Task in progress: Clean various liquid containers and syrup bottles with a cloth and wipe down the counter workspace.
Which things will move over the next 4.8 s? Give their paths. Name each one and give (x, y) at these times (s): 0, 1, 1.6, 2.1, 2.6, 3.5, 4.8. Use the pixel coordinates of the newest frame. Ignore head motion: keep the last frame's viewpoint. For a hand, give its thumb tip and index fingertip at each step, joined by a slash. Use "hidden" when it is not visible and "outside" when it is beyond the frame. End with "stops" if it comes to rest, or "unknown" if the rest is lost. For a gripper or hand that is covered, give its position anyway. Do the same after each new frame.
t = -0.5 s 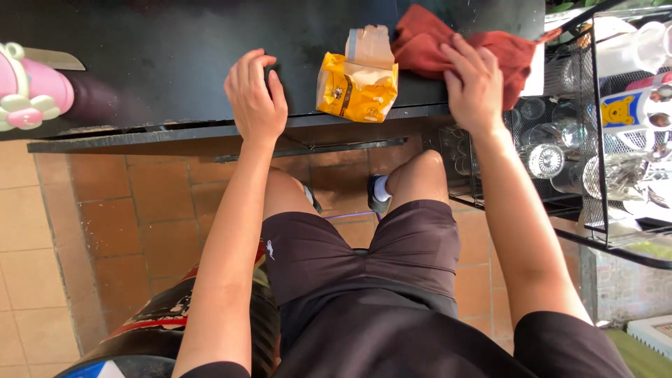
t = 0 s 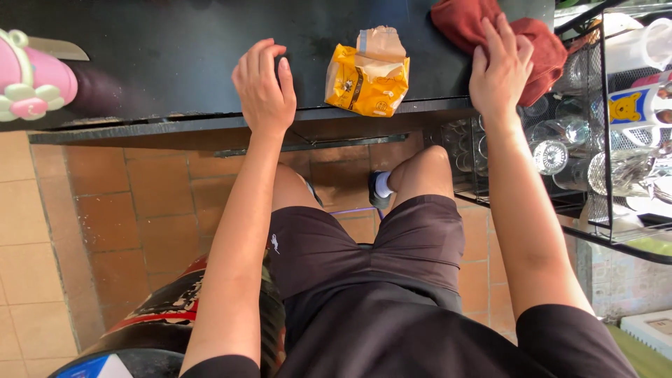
red cloth: (498, 44) (467, 58) (461, 57) (313, 71) (469, 70) (526, 26) (252, 44)
yellow tissue pack: (368, 79) (368, 79) (354, 76) (194, 67) (179, 59) (175, 42) (168, 59)
left hand: (284, 60)/(282, 51) (479, 240)/(506, 220) (350, 104)/(350, 71) (193, 74)/(173, 54) (185, 70)/(172, 48) (187, 70)/(175, 43) (151, 73)/(147, 64)
right hand: (478, 55)/(485, 21) (465, 68)/(467, 38) (462, 71)/(463, 40) (302, 100)/(288, 67) (461, 88)/(453, 55) (522, 40)/(524, 16) (249, 71)/(222, 44)

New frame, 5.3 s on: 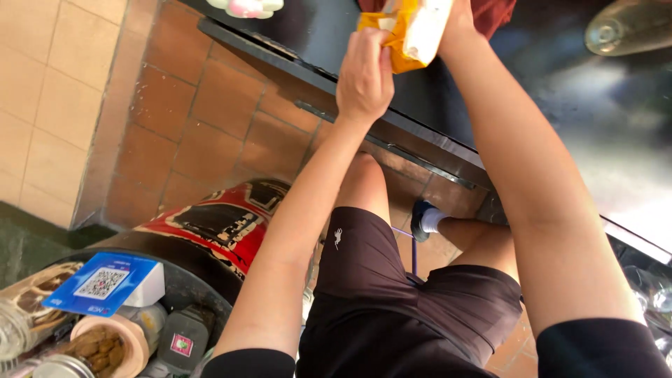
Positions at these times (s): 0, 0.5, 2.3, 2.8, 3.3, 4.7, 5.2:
red cloth: (488, 51) (479, 28) (474, 17) outside outside hidden hidden
yellow tissue pack: (410, 31) (404, 36) (424, 36) (434, 65) (426, 78) (470, 332) (417, 257)
white tissue sheet: hidden hidden hidden hidden hidden (504, 367) (544, 360)
left hand: (385, 42)/(385, 29) (379, 41)/(380, 28) (388, 46)/(388, 32) (403, 72)/(403, 62) (405, 85)/(399, 72) (449, 337)/(457, 341) (400, 262)/(403, 269)

